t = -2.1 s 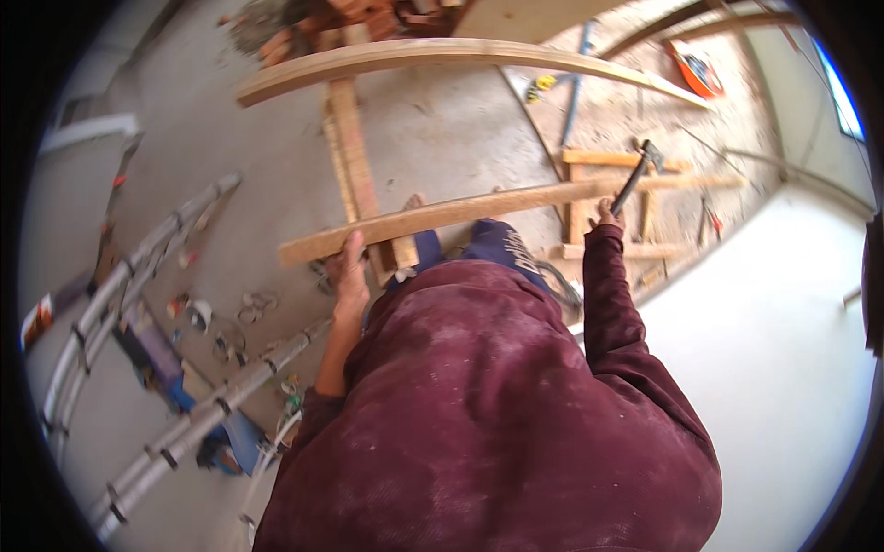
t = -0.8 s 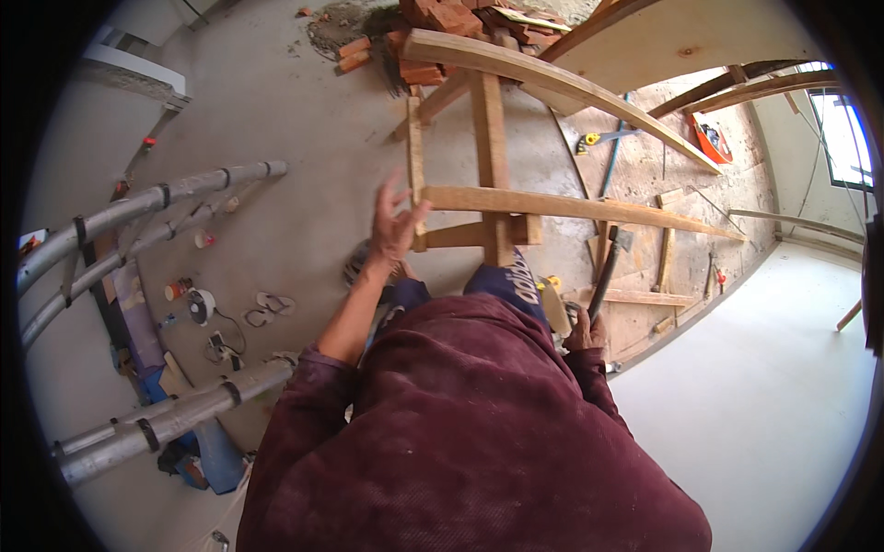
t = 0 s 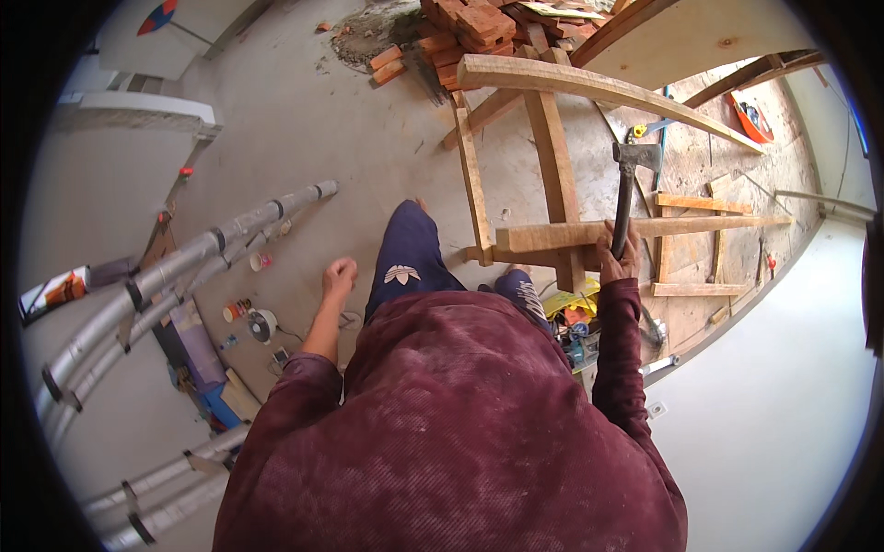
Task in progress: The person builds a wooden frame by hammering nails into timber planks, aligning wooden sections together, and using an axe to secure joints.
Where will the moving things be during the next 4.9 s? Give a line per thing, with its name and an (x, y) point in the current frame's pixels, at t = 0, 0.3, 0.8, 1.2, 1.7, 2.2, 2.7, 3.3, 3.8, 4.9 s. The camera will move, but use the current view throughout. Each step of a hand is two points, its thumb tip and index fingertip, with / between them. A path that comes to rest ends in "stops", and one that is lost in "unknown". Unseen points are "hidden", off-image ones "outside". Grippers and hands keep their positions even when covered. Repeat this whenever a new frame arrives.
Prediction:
small axe with dark handle: (624, 200) (640, 220) (439, 176) (410, 205) (349, 243) (327, 263) (358, 194) (411, 279) (435, 331) (657, 287)
long brown timber plank: (649, 226) (655, 242) (694, 235) stops
metal nail: hidden hidden hidden hidden hidden hidden hidden hidden (437, 146) (595, 219)
left hand: (356, 263)/(357, 262) (346, 234)/(346, 237) (409, 86)/(411, 87) (426, 84)/(428, 84) (484, 127)/(484, 131) (489, 145)/(490, 148) (469, 103)/(470, 104) (374, 29)/(379, 31) (447, 138)/(449, 143) (602, 216)/(601, 217)
right hand: (599, 243)/(609, 226) (603, 244)/(610, 242) (407, 201)/(422, 198) (392, 232)/(404, 240) (331, 240)/(333, 258) (313, 260)/(317, 273) (332, 196)/(334, 215) (411, 275)/(406, 283) (417, 316)/(417, 322) (621, 328)/(610, 325)

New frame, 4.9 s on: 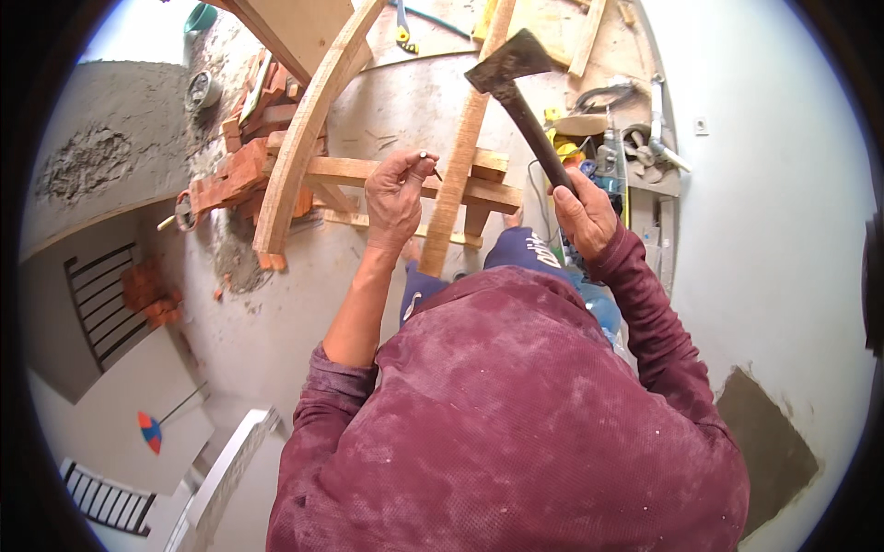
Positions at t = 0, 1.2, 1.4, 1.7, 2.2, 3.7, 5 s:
small axe with dark handle: (529, 124) (501, 149) (512, 125) (501, 143) (507, 140) (500, 164) (520, 121)
long brown timber plank: (474, 110) (474, 110) (474, 110) (474, 110) (474, 110) (484, 64) (484, 63)
left hand: (428, 165)/(431, 163) (445, 164)/(443, 162) (445, 165)/(443, 163) (444, 168)/(443, 164) (439, 183)/(396, 177) (440, 200)/(425, 198) (437, 201)/(427, 197)
right hand: (557, 192)/(552, 196) (557, 180)/(555, 178) (572, 172)/(567, 171) (559, 170)/(561, 173) (563, 178)/(565, 182) (553, 180)/(558, 180) (561, 171)/(563, 172)

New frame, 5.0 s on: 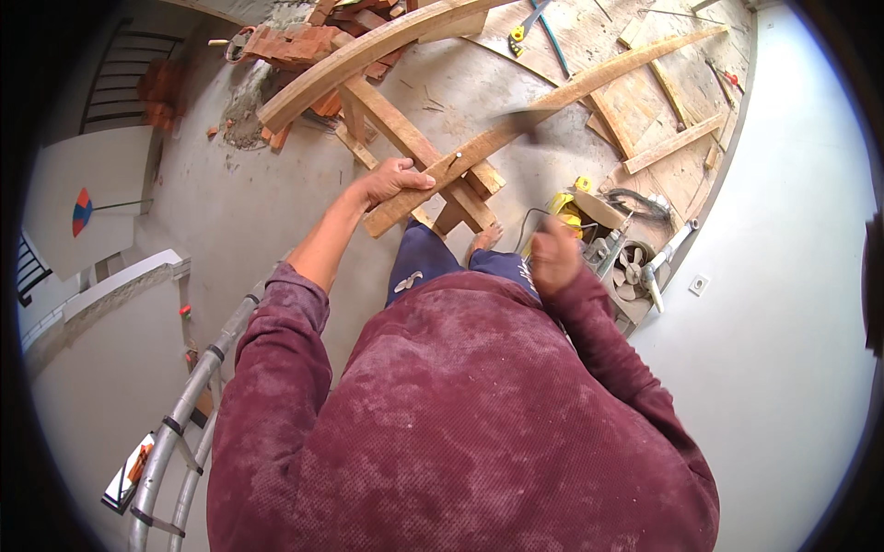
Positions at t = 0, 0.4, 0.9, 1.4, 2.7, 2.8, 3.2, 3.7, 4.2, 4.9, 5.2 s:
small axe with dark handle: (536, 166) (591, 176) (493, 189) (504, 185) (525, 169) (496, 186) (495, 195) (492, 190) (521, 154) (484, 186) (610, 192)
left hand: (427, 182)/(424, 173) (430, 182)/(418, 172) (430, 179)/(428, 175) (434, 178)/(424, 169) (417, 204)/(404, 204) stops
right hand: (537, 228)/(539, 231) (540, 220)/(542, 219) (514, 234)/(526, 243) (518, 228)/(529, 234) (529, 222)/(528, 231) (515, 217)/(518, 232) (510, 228)/(519, 230) (512, 220)/(520, 232) (538, 210)/(540, 209) (513, 223)/(521, 231) (549, 236)/(538, 236)

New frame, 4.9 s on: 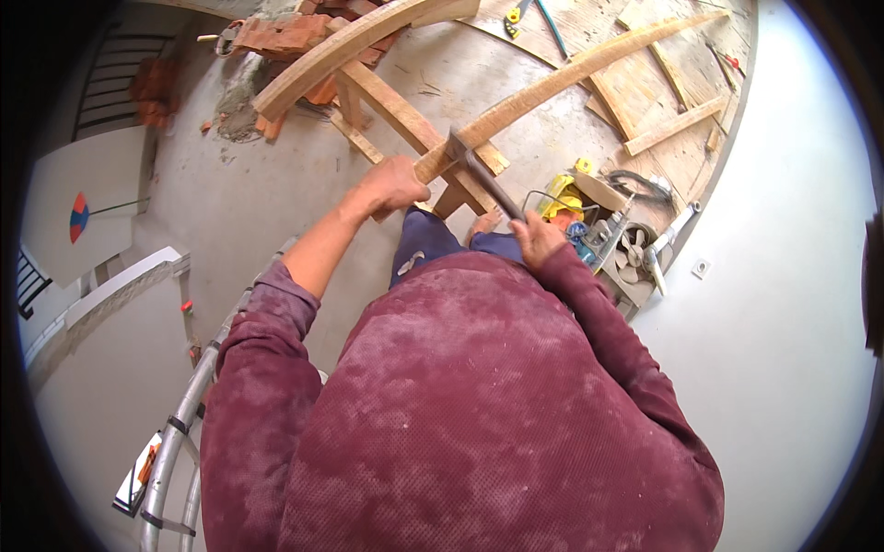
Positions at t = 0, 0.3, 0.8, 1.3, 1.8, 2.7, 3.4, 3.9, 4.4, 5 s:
small axe with dark handle: (485, 178) (615, 186) (489, 191) (567, 306) (635, 249) (755, 120) (719, 129) (676, 157) (654, 181) (654, 180)
long brown timber plank: (552, 84) (549, 89) (556, 84) (581, 65) (573, 76) (654, 40) stops
wooden trestle frame with orange leg: (639, 94) (639, 94) (639, 94) (639, 94) (639, 94) (639, 94) (639, 94) (639, 94) (640, 103) (678, 115)
left hand: (418, 195)/(404, 194) (420, 199)/(405, 197) (419, 205)/(407, 196) (416, 205)/(405, 189) (430, 184)/(408, 190) (406, 214)/(364, 204) (721, 137)/(705, 142) (661, 165)/(658, 155) (626, 182)/(625, 169) (649, 164)/(647, 162)
right hand: (515, 215)/(523, 223) (553, 232)/(541, 230) (515, 238)/(515, 242) (545, 320)/(548, 329) (597, 317)/(598, 321) (751, 135)/(755, 145) (744, 151)/(733, 145) (647, 107)/(643, 114) (622, 133)/(624, 131) (670, 156)/(667, 147)

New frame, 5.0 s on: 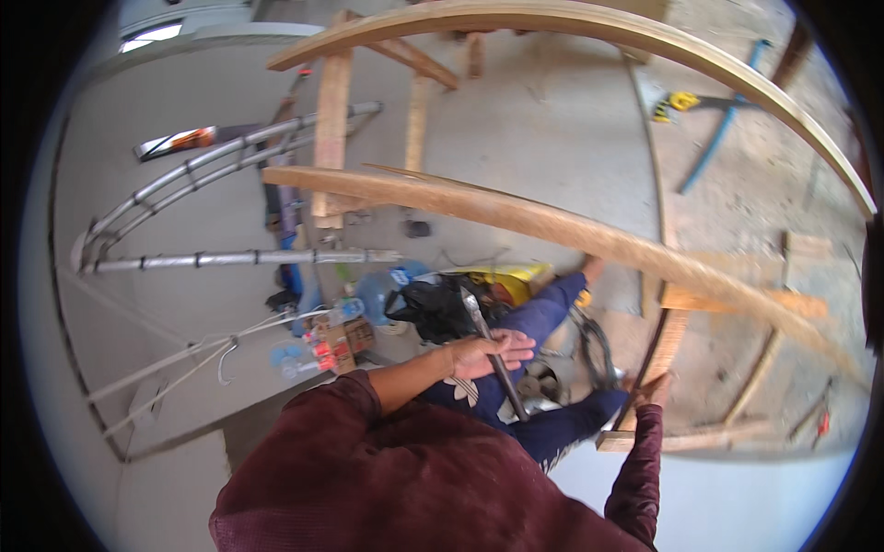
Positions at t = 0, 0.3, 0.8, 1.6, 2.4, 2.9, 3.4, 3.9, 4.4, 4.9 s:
small axe with dark handle: (490, 352) (511, 361) (463, 385) (515, 249) (580, 184) (568, 131) (423, 216) (504, 110) (621, 220) (588, 162)
wooden trestle frame with orange leg: (711, 370) (726, 440) (746, 450) (722, 488) (728, 457) (704, 546) (698, 521) (675, 533) (661, 550) hidden
left hand: (508, 339)/(523, 339) (532, 365)/(550, 365) (461, 360)/(487, 341) (539, 276)/(541, 253) (613, 200)/(592, 192) (610, 142)/(610, 146) (462, 195)/(489, 207) (536, 129)/(543, 124) (642, 235)/(639, 209) (624, 157)/(621, 160)
right hand: (639, 379)/(653, 370) (658, 499)/(690, 484) outside/(756, 524) (714, 533)/(750, 516) (742, 508)/(754, 507) outside outside outside outside unknown

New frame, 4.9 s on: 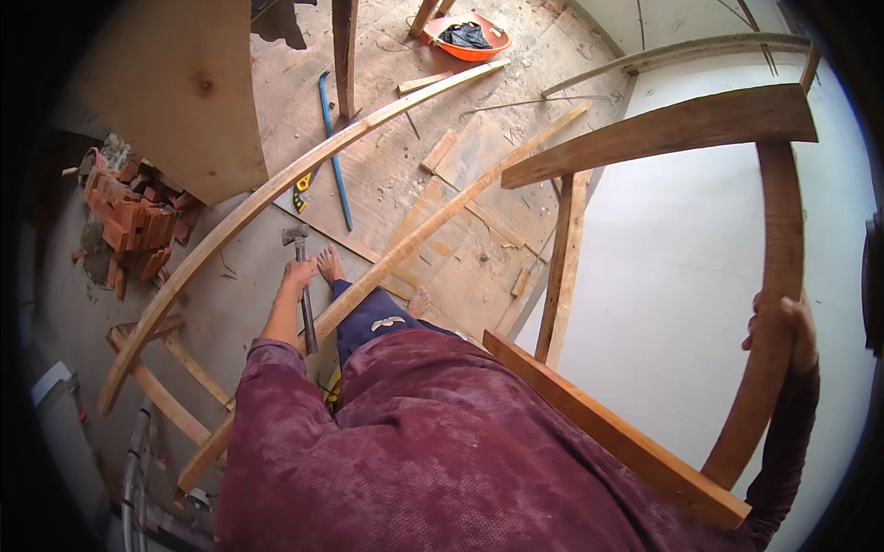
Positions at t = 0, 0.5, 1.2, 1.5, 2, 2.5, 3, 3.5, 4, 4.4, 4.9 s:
small axe with dark handle: (303, 283) (299, 297) (260, 313) (244, 304) (264, 177) (252, 221) (246, 221) (243, 221) (242, 225) (228, 237) (201, 255)
long pale timber plank: (297, 170) (297, 170) (297, 170) (297, 170) (287, 196) (301, 185) (303, 181) (302, 179) (306, 182) (304, 179) (313, 146)
wooden trestle frame with orange leg: (663, 290) (674, 181) (604, 92) (517, 114) (439, 163) (425, 159) (405, 148) (386, 162) (423, 171) (442, 186) (421, 163)
left hand: (314, 259)/(314, 261) (310, 283)/(312, 284) (267, 293)/(268, 285) (257, 294)/(256, 282) (269, 185)/(258, 179) (271, 190)/(255, 209) (268, 193)/(256, 216) (263, 194)/(253, 216) (268, 200)/(255, 220) (252, 209)/(248, 223) (225, 219)/(223, 232)
right hand: (784, 295)/(767, 290) (834, 120)/(810, 137) (718, 12)/(697, 25) (559, 63)/(576, 57) (472, 133)/(494, 122) (433, 135)/(458, 128) (403, 127)/(446, 116) (436, 170)/(440, 180) (445, 131)/(435, 135) (478, 144)/(458, 151) (447, 136)/(453, 135)

